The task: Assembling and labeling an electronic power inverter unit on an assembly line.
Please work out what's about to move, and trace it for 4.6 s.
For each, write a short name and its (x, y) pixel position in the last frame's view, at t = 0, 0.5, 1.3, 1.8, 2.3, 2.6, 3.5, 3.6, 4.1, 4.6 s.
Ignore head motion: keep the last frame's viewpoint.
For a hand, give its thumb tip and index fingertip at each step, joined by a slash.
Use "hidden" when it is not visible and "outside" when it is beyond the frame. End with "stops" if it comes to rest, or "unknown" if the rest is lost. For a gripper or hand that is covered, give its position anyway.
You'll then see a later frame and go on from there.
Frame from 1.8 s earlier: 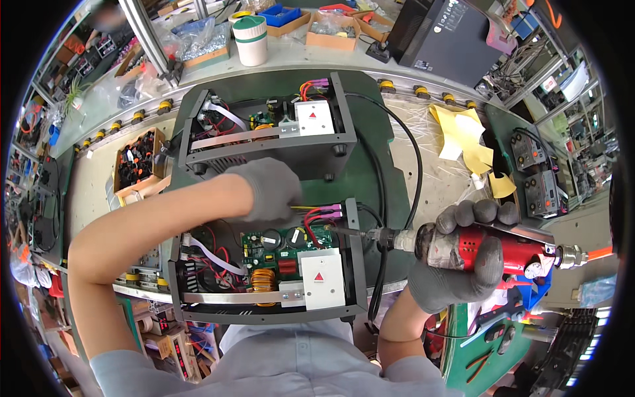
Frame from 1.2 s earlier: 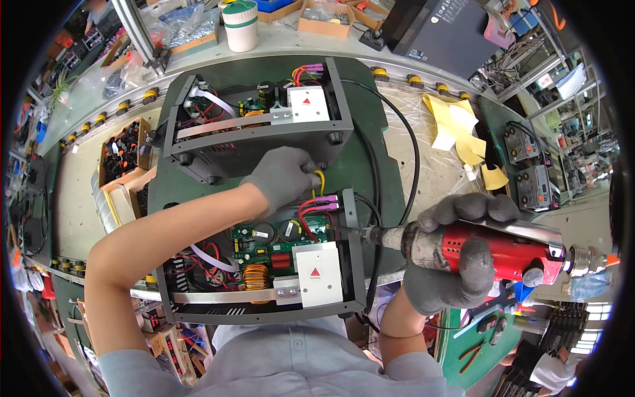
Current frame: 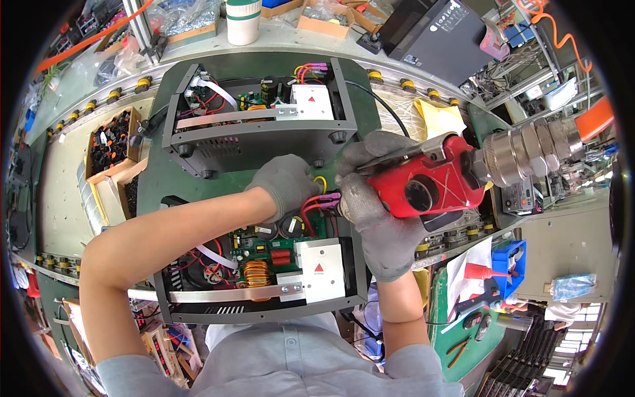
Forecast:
red pneumatic screwdriver: (422, 185) (402, 180) (540, 149) (365, 116) (421, 117) (418, 249) (529, 226) (466, 221) (407, 219) (402, 222)
gray power inverter unit: (258, 115) (258, 115) (258, 115) (258, 112) (241, 119) (275, 108) stops
gray power inverter unit: (263, 261) (263, 261) (263, 261) (263, 261) (263, 261) (253, 255) (254, 217) (265, 221) stops
yellow ground wire: (321, 181) (312, 187) (301, 192) (301, 192) (301, 192) (301, 192) hidden hidden hidden hidden
left hand: (318, 188)/(302, 186) (304, 194)/(296, 189) (198, 116)/(193, 101) (196, 158)/(183, 135) (141, 163)/(153, 154) (199, 316)/(165, 264) (147, 244)/(162, 233) (142, 213)/(148, 210) (155, 191)/(154, 187) (128, 187)/(133, 185)
right hand: (362, 184)/(393, 143) (328, 186)/(357, 145) (508, 144)/(507, 92) (357, 134)/(346, 108) (417, 121)/(389, 92) (406, 273)/(401, 226) (563, 217)/(554, 139) (509, 210)/(491, 135) (434, 217)/(398, 168) (410, 217)/(395, 174)

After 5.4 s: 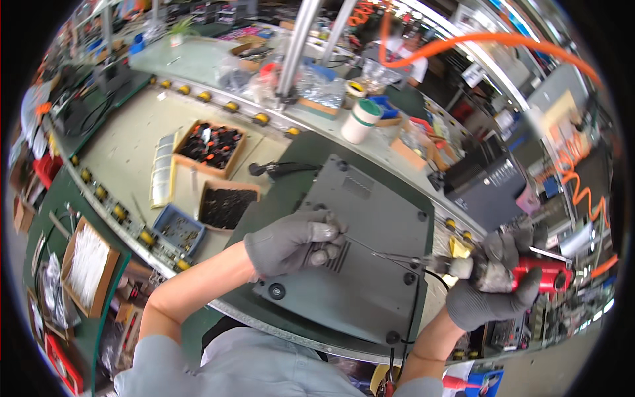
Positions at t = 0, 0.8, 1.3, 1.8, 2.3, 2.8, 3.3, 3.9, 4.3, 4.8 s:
red pneumatic screwdriver: (511, 274) (490, 232) (468, 178) (419, 133) (392, 117) (394, 112) (510, 237) (532, 325) (525, 302) (512, 252)
left hand: (334, 229)/(341, 230) (350, 213)/(352, 234) (303, 175)/(313, 184) (266, 196)/(278, 192) (267, 192)/(280, 195) (289, 192)/(298, 199) (352, 230)/(359, 249) (426, 279)/(414, 296) (418, 256)/(410, 275) (367, 223)/(376, 225)
right hand: (535, 277)/(537, 234) (504, 241)/(505, 185) (464, 170)/(472, 134) (384, 133)/(390, 111) (358, 126)/(365, 107) (368, 116)/(374, 97) (532, 243)/(537, 183) (546, 339)/(563, 300) (532, 318)/(549, 279) (515, 251)/(521, 227)

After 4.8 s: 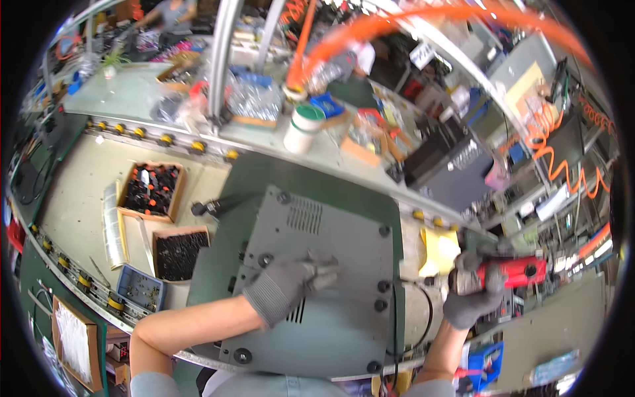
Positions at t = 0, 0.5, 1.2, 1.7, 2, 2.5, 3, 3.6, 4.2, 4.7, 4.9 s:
red pneumatic screwdriver: (493, 275) (477, 248) (461, 220) (459, 221) (497, 259) (500, 377) (495, 377) (479, 341) (476, 335) (457, 333) (476, 339)
left hand: (320, 266)/(332, 263) (314, 260)/(323, 271) (327, 273)/(333, 282) (335, 283)/(341, 287) (340, 293)/(343, 304) (353, 344)/(352, 359) (357, 346)/(356, 358) (315, 330)/(334, 315) (264, 296)/(286, 293) (173, 254)/(174, 243) (180, 250)/(175, 241)
right hand: (496, 276)/(501, 242) (465, 240)/(476, 214) (439, 220)/(451, 198) (439, 223)/(450, 197) (497, 258)/(507, 218) (516, 388)/(545, 334) (505, 388)/(533, 335) (458, 344)/(476, 305) (441, 335)/(465, 309) (444, 333)/(459, 292) (471, 342)/(488, 295)

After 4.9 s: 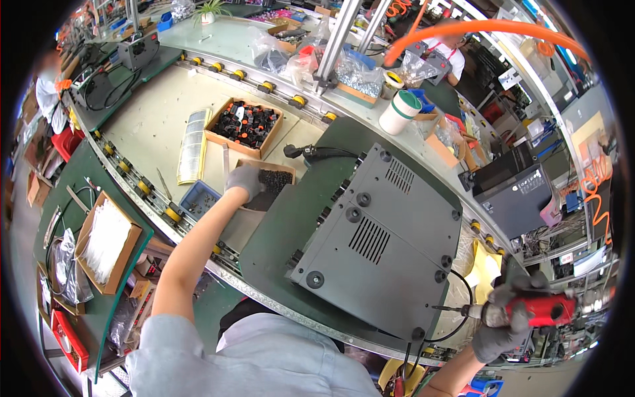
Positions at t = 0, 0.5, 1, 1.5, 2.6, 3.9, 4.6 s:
red pneumatic screwdriver: (521, 312) (526, 313) (509, 299) (503, 296) (495, 288) (455, 219) (450, 209)
left hand: (258, 185)/(256, 175) (264, 172)/(265, 173) (323, 287)/(326, 276) (325, 284)/(328, 274) (326, 277)/(332, 268) (315, 271)/(311, 234) (307, 265)/(305, 230)
right hand: (519, 309)/(535, 275) (539, 324)/(559, 276) (523, 346)/(563, 240) (516, 342)/(557, 238) (496, 313)/(524, 220) (380, 230)/(405, 172) (391, 209)/(412, 149)

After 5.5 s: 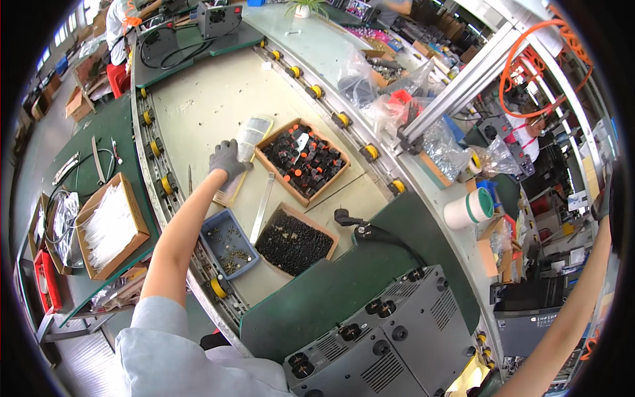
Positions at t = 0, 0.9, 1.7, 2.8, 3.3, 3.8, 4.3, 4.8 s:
yellow-backed sheet of silver labels: (245, 149) (232, 133) outside outside outside outside outside outside
silver specification label: hidden hidden hidden outside outside outside (482, 367) outside
left hand: (249, 169)/(233, 147) (240, 138)/(224, 129) outside/(360, 377) outside outside outside outside/(418, 373) (421, 358)/outside

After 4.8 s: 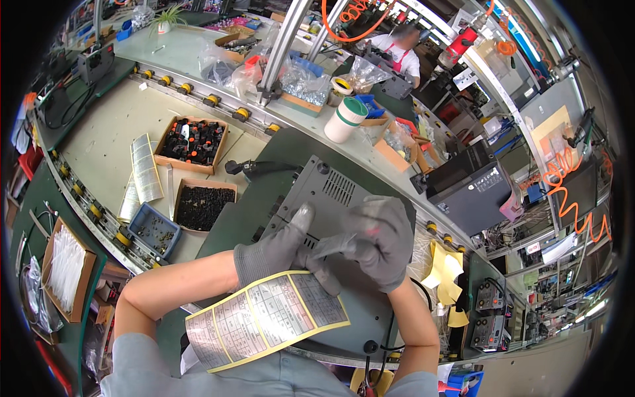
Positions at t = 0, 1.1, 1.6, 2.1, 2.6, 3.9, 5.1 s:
yellow-backed sheet of silver labels: (268, 320) (243, 290) (245, 287) (246, 288) (231, 309) (298, 373) (315, 350)
silver specification label: (335, 245) (356, 204) (362, 210) stops
left hand: (314, 214)/(334, 276) (273, 258)/(274, 267) (272, 256)/(277, 267) (272, 259)/(279, 266) (256, 291)/(264, 257) (290, 377)/(300, 366) (313, 352)/(318, 335)
right hand: (344, 255)/(352, 216) (364, 207)/(365, 216) (370, 215)/(367, 214) (368, 213)/(368, 215) (379, 214)/(395, 221) (341, 386)/(356, 369) (331, 350)/(352, 324)

